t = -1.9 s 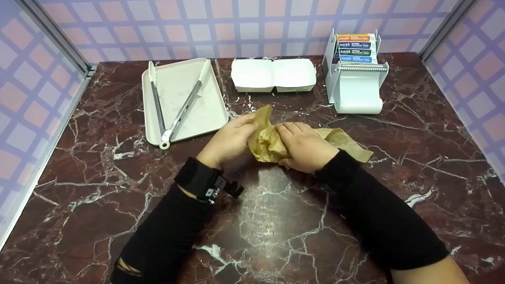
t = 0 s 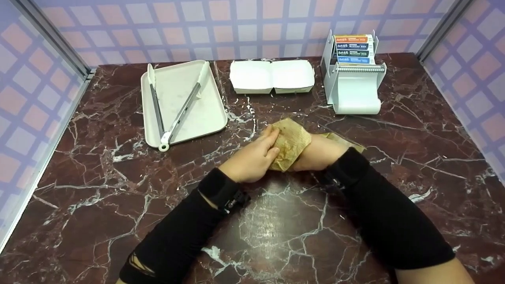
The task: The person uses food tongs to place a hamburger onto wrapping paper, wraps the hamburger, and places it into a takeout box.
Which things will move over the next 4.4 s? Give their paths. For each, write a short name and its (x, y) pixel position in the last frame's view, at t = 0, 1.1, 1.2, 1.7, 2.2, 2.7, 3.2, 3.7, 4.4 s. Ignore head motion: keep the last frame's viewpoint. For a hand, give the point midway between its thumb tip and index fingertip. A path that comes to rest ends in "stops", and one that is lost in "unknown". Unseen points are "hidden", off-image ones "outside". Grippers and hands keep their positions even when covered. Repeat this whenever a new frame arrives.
left hand: (276, 134) (280, 140) (281, 141) (281, 143) (279, 146) (273, 150) (271, 150) (268, 150) (257, 145)
right hand: (279, 154) (272, 151) (278, 148) (284, 137) (288, 138) (290, 135) (306, 134) (312, 137) (308, 107)

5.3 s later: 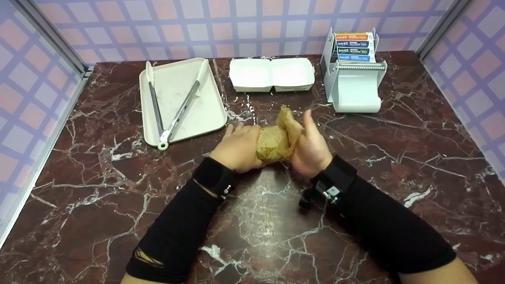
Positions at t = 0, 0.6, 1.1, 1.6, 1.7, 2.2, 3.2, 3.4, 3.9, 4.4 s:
hamburger wrapped in brown paper: (275, 142) (266, 143) (272, 145) (266, 146) (266, 146) (262, 147) stops
left hand: (259, 142) (270, 144) (269, 144) (277, 141) (276, 141) (253, 141) (248, 146) (248, 145) (248, 146) (254, 136)
right hand: (291, 107) (273, 122) (276, 132) (266, 140) (265, 139) (264, 140) (264, 142) stops

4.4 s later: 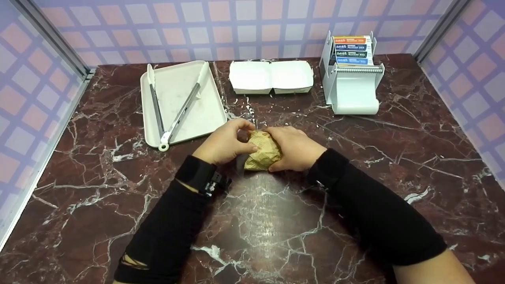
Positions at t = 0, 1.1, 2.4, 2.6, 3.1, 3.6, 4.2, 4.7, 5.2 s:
hamburger wrapped in brown paper: (263, 151) (272, 150) (276, 151) stops
left hand: (253, 137) (270, 146) stops
right hand: (264, 147) (265, 146) (343, 90) (364, 86) (370, 89) (366, 92) (366, 96) stops

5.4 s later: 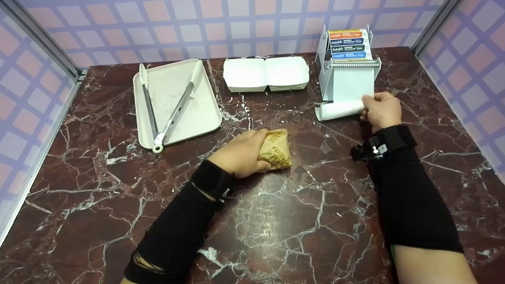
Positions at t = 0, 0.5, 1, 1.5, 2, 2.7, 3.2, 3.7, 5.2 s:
right hand: (361, 95) (361, 97) (362, 99) (364, 95) (361, 99) (374, 76) (362, 89) (359, 91) (350, 63)

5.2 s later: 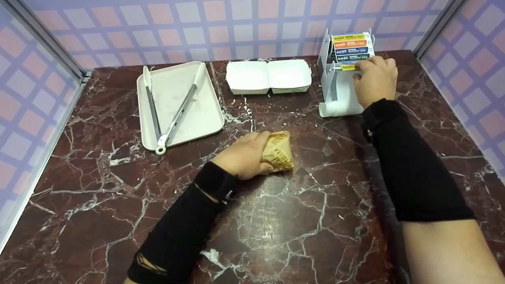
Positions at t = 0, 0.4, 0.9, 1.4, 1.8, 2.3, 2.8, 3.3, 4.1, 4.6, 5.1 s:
yellow label sticker: (353, 67) (353, 66) (376, 50) (329, 87) (291, 132) (282, 141) (272, 153) (265, 146) (259, 153) stops
left hand: (269, 146) (269, 146) (269, 146) (271, 147) (273, 149) (270, 152) (272, 153) (275, 157) (273, 153) stops
right hand: (352, 67) (355, 64) (373, 51) (326, 90) (287, 135) (278, 143) (269, 149) (265, 142) (260, 154) stops

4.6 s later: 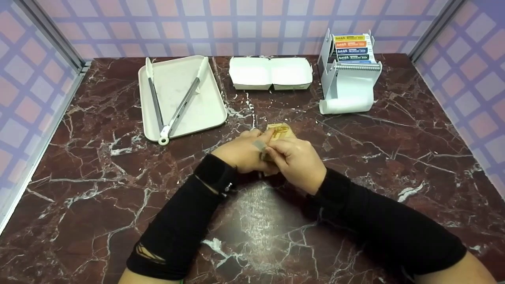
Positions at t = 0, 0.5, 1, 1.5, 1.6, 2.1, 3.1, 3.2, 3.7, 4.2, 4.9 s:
yellow label sticker: (261, 148) (262, 146) (261, 150) (265, 161) (265, 161) (264, 161) (261, 157) (260, 157) (255, 157) (258, 156) (264, 147)
left hand: (275, 147) (274, 146) (273, 146) (270, 143) (272, 144) (271, 146) (257, 150) (256, 153) (243, 163) (247, 162) (256, 142)
right hand: (263, 147) (262, 146) (262, 154) (266, 157) (270, 154) (270, 146) (267, 147) (267, 147) (266, 148) (266, 149) (269, 146)

